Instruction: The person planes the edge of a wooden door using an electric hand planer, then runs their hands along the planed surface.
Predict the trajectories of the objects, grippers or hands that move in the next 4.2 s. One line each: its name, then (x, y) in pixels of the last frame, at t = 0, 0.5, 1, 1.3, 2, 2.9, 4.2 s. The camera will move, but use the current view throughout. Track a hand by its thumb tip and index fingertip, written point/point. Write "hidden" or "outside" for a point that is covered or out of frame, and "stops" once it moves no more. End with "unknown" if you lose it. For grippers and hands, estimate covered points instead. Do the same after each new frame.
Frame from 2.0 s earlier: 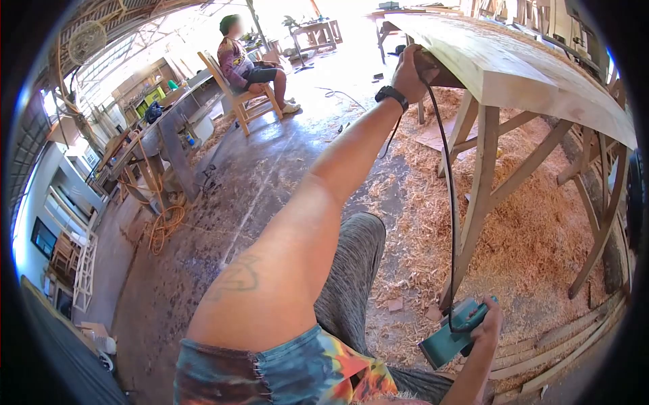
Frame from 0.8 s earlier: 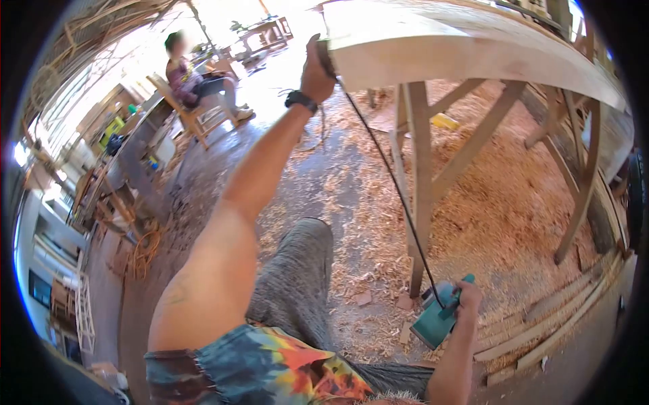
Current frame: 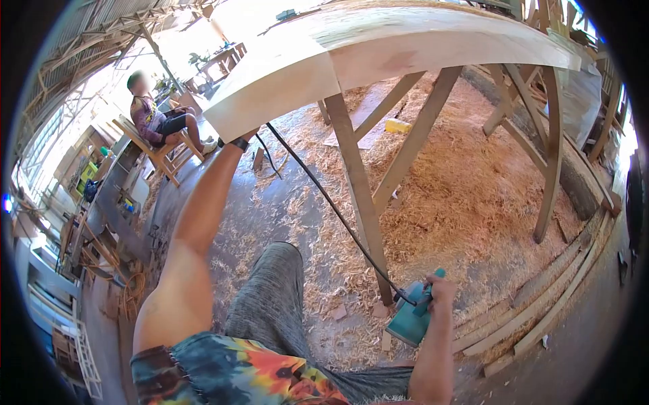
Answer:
green electric hand planer: (415, 312) (417, 309) (416, 310) (412, 316) (399, 319) (387, 320) outside
black power cord: (333, 206) (335, 201) (339, 201) (333, 199) (322, 202) (303, 193) (105, 231)
left hand: (256, 103)/(256, 93) (260, 99)/(259, 90) (267, 97)/(251, 74) (268, 96)/(242, 77) (264, 94)/(238, 77) (262, 92)/(241, 75) (105, 199)/(110, 203)
right hand: (429, 274)/(428, 281) (430, 272)/(429, 280) (427, 272)/(429, 278) (425, 278)/(424, 286) (420, 277)/(416, 284) (414, 281)/(409, 291) (112, 4)/outside

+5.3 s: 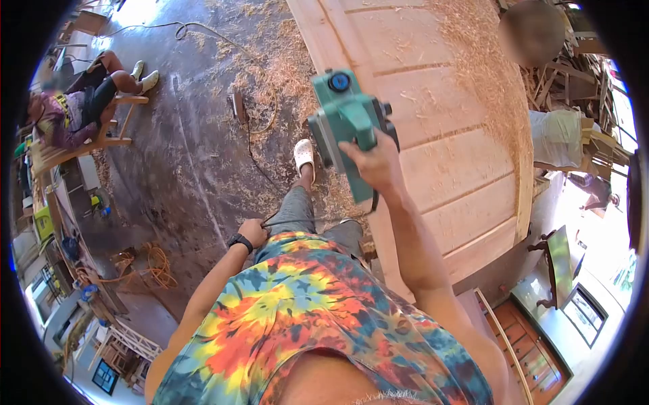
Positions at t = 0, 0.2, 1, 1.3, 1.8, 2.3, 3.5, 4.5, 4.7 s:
green electric hand planer: (348, 124) (311, 41) (374, 151) (402, 251) (352, 127) (303, 8) (343, 79) (376, 182) (397, 265)
black power cord: (276, 214) (270, 180) (282, 218) (322, 261) (315, 207) (303, 128) (317, 177) (283, 189) (342, 270)
left hand: (268, 228)/(262, 228) (257, 198)/(253, 200) (256, 230)/(248, 231) (276, 242)/(270, 239) (255, 190)/(250, 185) (244, 154)/(236, 158) (266, 186)/(257, 185) (279, 212)/(267, 209) (308, 246)/(301, 238)
right hand: (344, 146)/(354, 141) (301, 43)/(313, 39) (360, 180)/(369, 160) (391, 284)/(399, 268) (352, 156)/(361, 151) (308, 16)/(314, 13) (347, 103)/(355, 96) (374, 210)/(379, 196) (392, 290)/(399, 279)

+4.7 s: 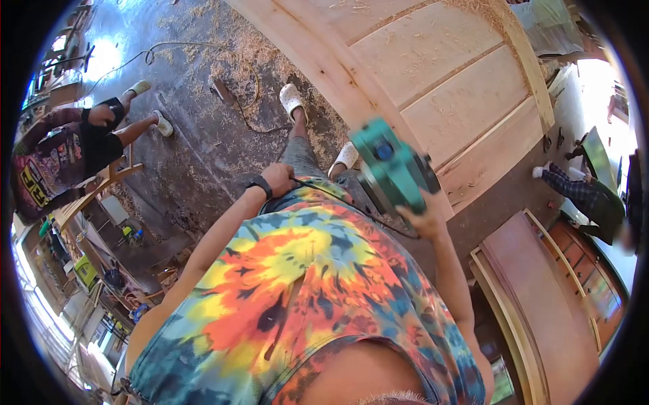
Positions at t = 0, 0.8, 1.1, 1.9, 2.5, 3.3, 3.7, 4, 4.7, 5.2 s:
green electric hand planer: (396, 174) (277, 124) (251, 47) outside hidden hidden outside outside (425, 164) (458, 216)
black power cord: (345, 202) (283, 181) (283, 150) (209, 52) (166, 6) (156, 15) (200, 61) (216, 85) (326, 164) (388, 220)
left hand: (297, 184)/(289, 179) (234, 194)/(226, 194) (227, 177)/(222, 181) (169, 102)/(170, 112) (136, 52)/(135, 63) (130, 65)/(130, 79) (148, 105)/(152, 112) (161, 101)/(161, 104) (259, 134)/(249, 134) (319, 171)/(310, 162)
right hand: (398, 208)/(404, 192) (280, 158)/(293, 151) (257, 77)/(270, 73) outside unknown

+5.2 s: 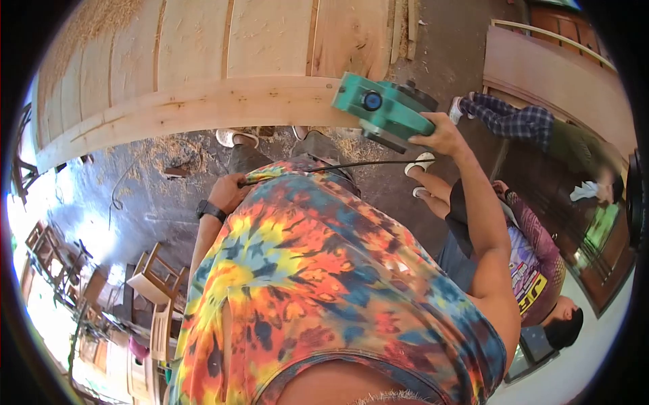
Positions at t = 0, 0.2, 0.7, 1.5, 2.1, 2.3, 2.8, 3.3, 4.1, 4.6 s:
green electric hand planer: (390, 111) (389, 109) (360, 108) (227, 116) (146, 134) (117, 138) (80, 149) (54, 156) (29, 153) hidden
black power cord: (340, 166) (340, 163) (329, 163) (299, 178) (248, 181) (208, 173) (155, 172) (123, 159) (64, 172) (60, 166)
left hand: (252, 186)/(244, 185) (252, 186)/(246, 183) (250, 200)/(243, 199) (246, 214)/(236, 225) (196, 172)/(194, 176) (167, 163)/(167, 166) (116, 159)/(118, 158) (102, 158)/(102, 154) (60, 158)/(62, 162) (59, 163)/(62, 166)
right hand: (411, 140)/(415, 125) (420, 135)/(422, 124) (397, 132)/(400, 119) (255, 133)/(255, 114) (155, 143)/(160, 128) (124, 144)/(127, 132) (81, 151)/(82, 139) (52, 155)/(55, 143) (29, 162)/(32, 152) unknown

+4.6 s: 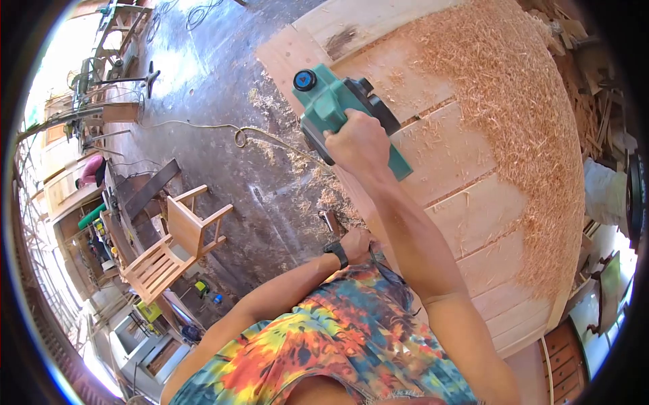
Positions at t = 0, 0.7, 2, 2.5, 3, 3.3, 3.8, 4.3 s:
green electric hand planer: (340, 114) (277, 62) (414, 362) (445, 382) (453, 373) (451, 372) (444, 366) (432, 355)
black power cord: (390, 275) (381, 233) (369, 331) (405, 349) (423, 361) (421, 358) (416, 349) (407, 335)
left hand: (380, 246)/(374, 246) (362, 238)/(354, 243) (333, 321)/(329, 318) (378, 340)/(377, 337) (397, 346)/(395, 342) (392, 348)/(388, 344) (377, 348)/(372, 345) (364, 342)/(358, 339)
right hand: (331, 133)/(345, 127) (258, 50)/(278, 43) (413, 368)/(418, 365) (442, 388)/(446, 384) (449, 382)/(452, 380) (447, 382)/(451, 380) (442, 375)/(447, 370) (432, 363)/(439, 357)

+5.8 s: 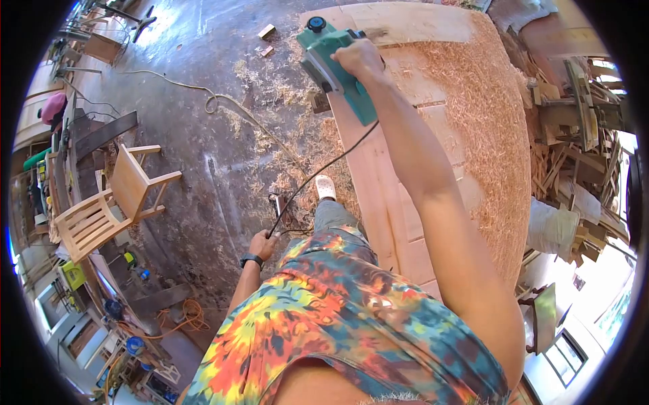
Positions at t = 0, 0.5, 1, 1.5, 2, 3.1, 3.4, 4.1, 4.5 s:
green electric hand planer: (333, 63) (315, 5) (360, 71) (407, 292) (362, 386) outside outside (420, 364) (401, 332)
black power cord: (319, 171) (303, 125) (304, 185) (323, 250) (327, 314) (373, 386) (395, 395) (409, 365) (415, 349)
left hand: (278, 234)/(272, 241) (281, 216)/(277, 221) (264, 249)/(253, 250) (254, 231)/(245, 229) (304, 266)/(303, 265) (389, 378)/(391, 376) (417, 384)/(421, 384) (424, 352)/(434, 351) (420, 337)/(423, 342)
right hand: (336, 55)/(348, 52) outside (354, 73)/(370, 66) (397, 301)/(410, 291) (364, 388)/(363, 389) outside outside (427, 361)/(425, 362) (411, 328)/(411, 326)

